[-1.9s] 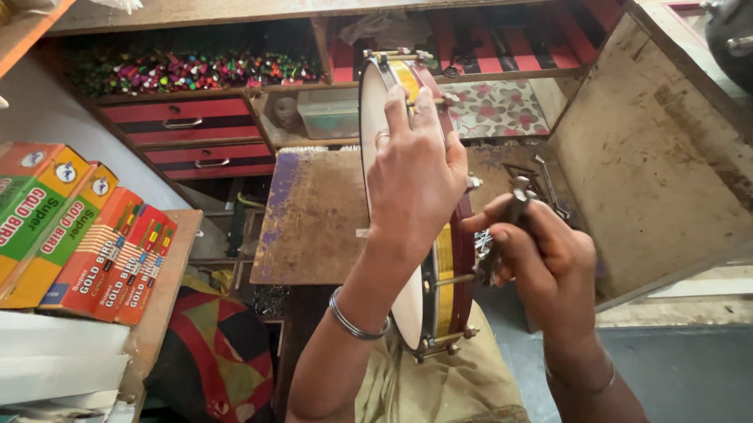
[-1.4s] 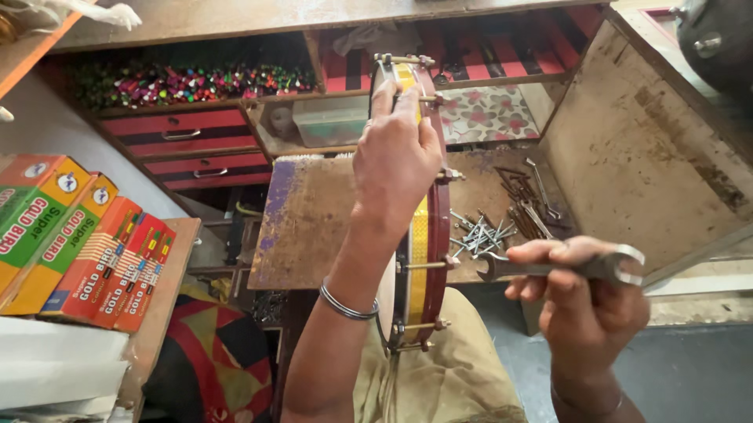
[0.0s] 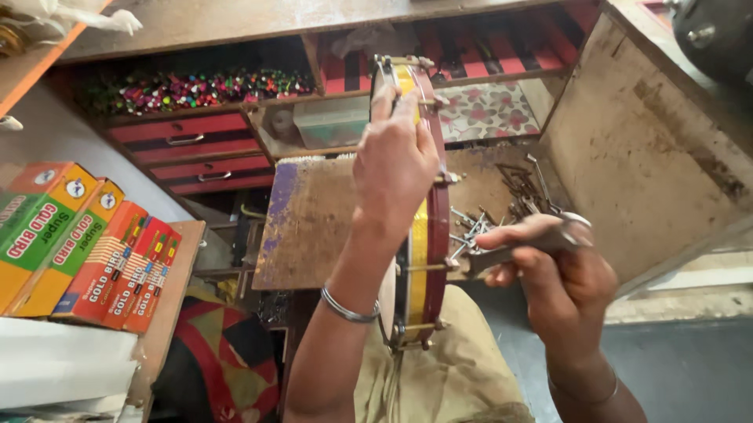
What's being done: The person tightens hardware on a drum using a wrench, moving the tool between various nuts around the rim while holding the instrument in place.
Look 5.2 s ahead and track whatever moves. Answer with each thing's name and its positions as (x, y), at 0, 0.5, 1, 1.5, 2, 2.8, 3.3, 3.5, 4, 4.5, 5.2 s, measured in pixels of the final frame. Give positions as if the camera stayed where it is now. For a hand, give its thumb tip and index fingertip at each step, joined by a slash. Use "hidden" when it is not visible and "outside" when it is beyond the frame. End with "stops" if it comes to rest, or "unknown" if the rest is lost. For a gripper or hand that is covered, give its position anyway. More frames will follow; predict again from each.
maroon and yellow drum: (414, 206) (411, 203) (406, 205) (407, 202) (398, 200) (406, 203) (409, 208) (409, 208) (403, 211) (414, 212) (411, 210)
steel open-ended wrench: (524, 247) (493, 309) (481, 313) (500, 236) (514, 302) (490, 275) (481, 229) (539, 264) (487, 300) (503, 303) (484, 264)
left hand: (422, 123)/(412, 92) (412, 113)/(400, 83) (406, 117)/(388, 87) (416, 122)/(396, 84) (395, 111)/(382, 78) (412, 123)/(386, 85) (422, 135)/(403, 96) (411, 122)/(399, 89) (401, 120)/(382, 89) (430, 138)/(408, 96) (417, 147)/(399, 108)
right hand: (530, 247)/(521, 232) (488, 331)/(507, 321) (471, 322)/(488, 325) (502, 236)/(496, 230) (511, 312)/(525, 307) (481, 279)/(488, 266) (482, 226)/(472, 211) (539, 264)/(543, 249) (478, 313)/(492, 310) (490, 302)/(500, 297) (476, 258)/(474, 240)

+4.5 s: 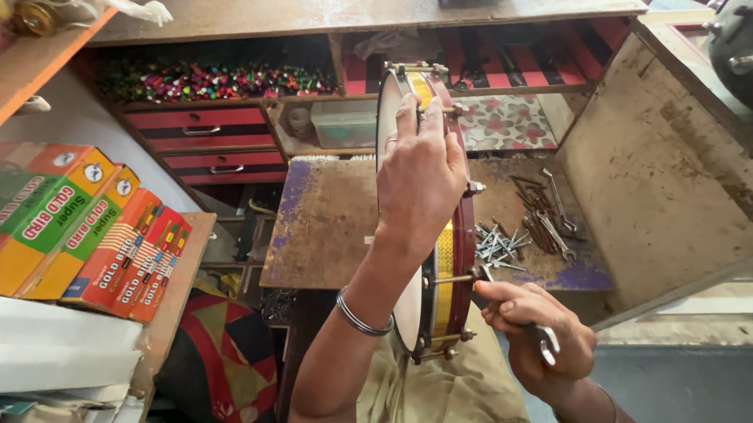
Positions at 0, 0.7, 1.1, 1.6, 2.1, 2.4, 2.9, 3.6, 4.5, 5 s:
maroon and yellow drum: (429, 211) (427, 209) (405, 212) (372, 231) (369, 228) (360, 189) (372, 190) (401, 173) (416, 188) (428, 194)
steel open-ended wrench: (515, 308) (500, 266) (490, 273) (436, 330) (427, 327) (428, 289) (429, 265) (510, 228) (497, 304) (471, 271)
left hand: (451, 137)/(430, 94) (437, 146)/(421, 106) (403, 142)/(398, 116) (375, 165)/(368, 156) (359, 172)/(356, 160) (346, 178)/(339, 174) (399, 198)/(365, 180) (420, 123)/(385, 75) (449, 134)/(426, 107) (465, 148)/(454, 96)
right hand: (502, 306)/(513, 301) (492, 260)/(490, 242) (475, 264)/(474, 272) (428, 309)/(419, 313) (419, 306)/(414, 314) (424, 264)/(418, 270) (421, 264)/(423, 272) (519, 214)/(524, 202) (510, 291)/(525, 283) (461, 257)/(455, 242)

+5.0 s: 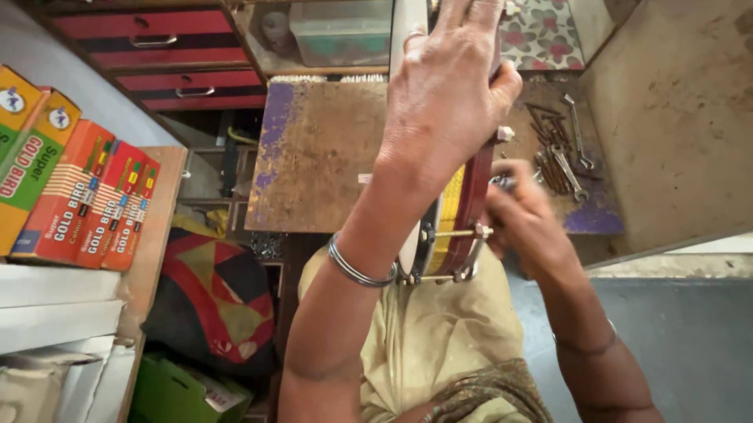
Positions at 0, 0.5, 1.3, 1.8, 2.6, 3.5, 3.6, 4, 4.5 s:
maroon and yellow drum: (451, 123) (440, 128) (442, 131) (441, 126) (433, 133) (412, 143) (415, 144) (434, 139) (432, 138)
steel open-ended wrench: (489, 217) (507, 299) (480, 214) (497, 307) (483, 311) (482, 239) (478, 236) (473, 224) (478, 219)
left hand: (505, 61)/outside (490, 41)/(462, 10) (495, 63)/outside (493, 55)/(470, 15) (482, 56)/(455, 37) (453, 77)/(427, 2) (460, 72)/(436, 6) (489, 74)/outside (476, 63)/outside
right hand: (480, 201)/(473, 183) (526, 309)/(552, 301) (462, 194)/(452, 172) (509, 319)/(526, 318) (479, 326)/(495, 338) (495, 199)/(490, 185) (490, 198)/(482, 182) (463, 201)/(452, 188) (472, 189)/(460, 176)

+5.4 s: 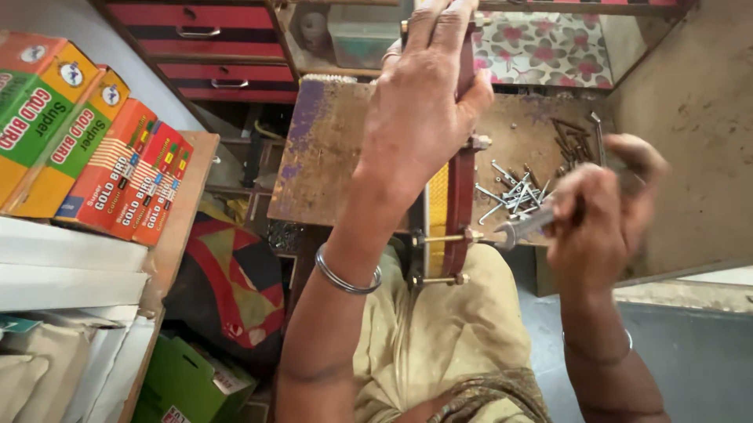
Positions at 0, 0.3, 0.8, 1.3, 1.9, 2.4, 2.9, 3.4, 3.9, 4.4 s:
maroon and yellow drum: (445, 135) (454, 139) (460, 128) (457, 124) (463, 124) (449, 131) (468, 130) (465, 143) (466, 147) (461, 139)
steel open-ended wrench: (553, 214) (571, 269) (534, 255) (549, 196) (558, 245) (645, 232) (569, 202) (549, 235) (519, 202) (619, 227)
left hand: (484, 74)/outside (503, 69)/outside (517, 63)/(502, 0) (504, 55)/outside (528, 43)/outside (511, 32)/outside (538, 49)/outside (541, 45)/outside (526, 13)/outside (477, 10)/outside
right hand: (601, 172)/(606, 154) (622, 300)/(659, 269) (534, 264)/(567, 252) (562, 166)/(578, 150) (555, 238)/(562, 228) (717, 257)/(742, 211) (612, 218)/(657, 180) (574, 245)/(611, 209) (534, 170)/(545, 162) (689, 191)/(698, 174)

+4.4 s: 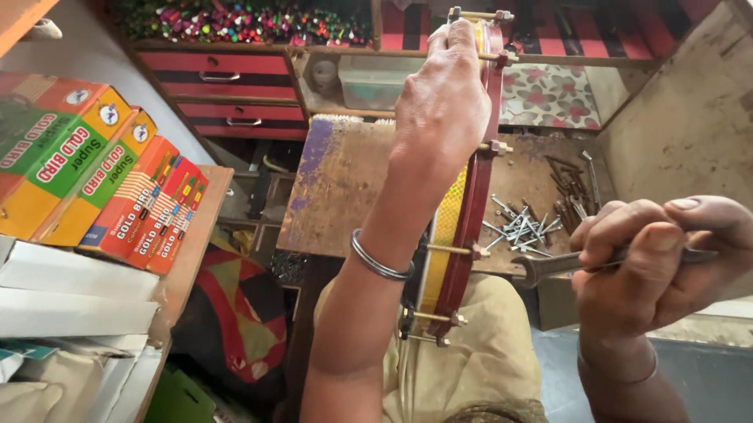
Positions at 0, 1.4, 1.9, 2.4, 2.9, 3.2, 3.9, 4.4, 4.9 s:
maroon and yellow drum: (459, 176) (477, 184) (472, 179) (477, 179) (475, 181) (468, 178) (468, 181) (458, 189) (462, 197)
steel open-ended wrench: (606, 260) (578, 213) (536, 285) (567, 214) (553, 301) (542, 283) (562, 211) (560, 205) (574, 259)
left hand: (471, 65)/(461, 35) (491, 71)/(486, 49) (476, 63)/(468, 37) (488, 68)/(482, 37) (482, 63)/(477, 38) (475, 58)/(469, 33) (475, 66)/(469, 42) (454, 79)/(438, 54) (454, 95)/(436, 78)
right hand: (665, 228)/(672, 212) (626, 179)/(621, 166) (527, 325)/(558, 321) (604, 171)/(604, 150) (568, 336)/(597, 324) (530, 304)/(560, 298) (592, 164)/(585, 145) (601, 146)/(582, 140) (590, 242)/(590, 210)

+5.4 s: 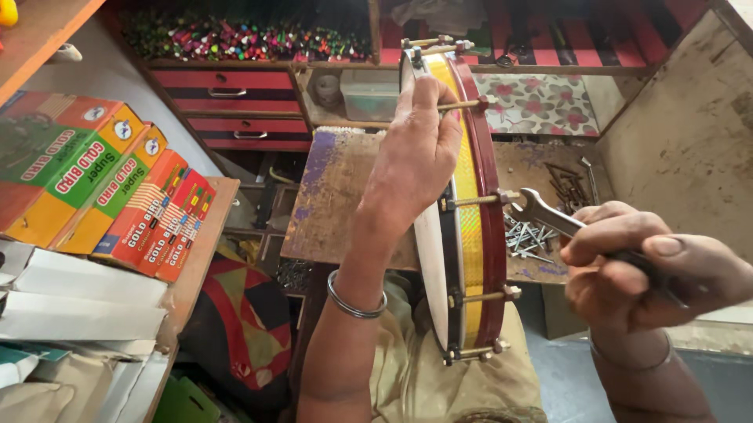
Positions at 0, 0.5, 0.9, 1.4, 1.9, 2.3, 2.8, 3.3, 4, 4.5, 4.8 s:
maroon and yellow drum: (459, 202) (463, 205) (472, 204) (475, 207) (466, 207) (467, 206) (479, 209) (471, 208) (472, 198) (470, 209) (472, 209)
steel open-ended wrench: (592, 239) (553, 260) (588, 186) (605, 155) (583, 254) (567, 249) (575, 169) (593, 257) (595, 188) (626, 175) (643, 239)
left hand: (455, 111)/(442, 95) (476, 118)/(469, 106) (485, 127)/(483, 114) (485, 112)/(477, 97) (471, 113)/(464, 103) (477, 122)/(472, 107) (493, 130)/(489, 112) (481, 119)/(478, 107) (477, 128)/(471, 112) (470, 122)/(466, 105) (474, 120)/(473, 106)
right hand: (635, 278)/(673, 242) (537, 272)/(565, 263) (625, 152)/(618, 133) (642, 98)/(637, 99) (618, 291)/(652, 258) (571, 263)/(600, 247) (579, 108)/(568, 93) (617, 288)/(651, 252) (640, 140)/(647, 123) (662, 123)/(665, 113) (695, 234)/(713, 210)

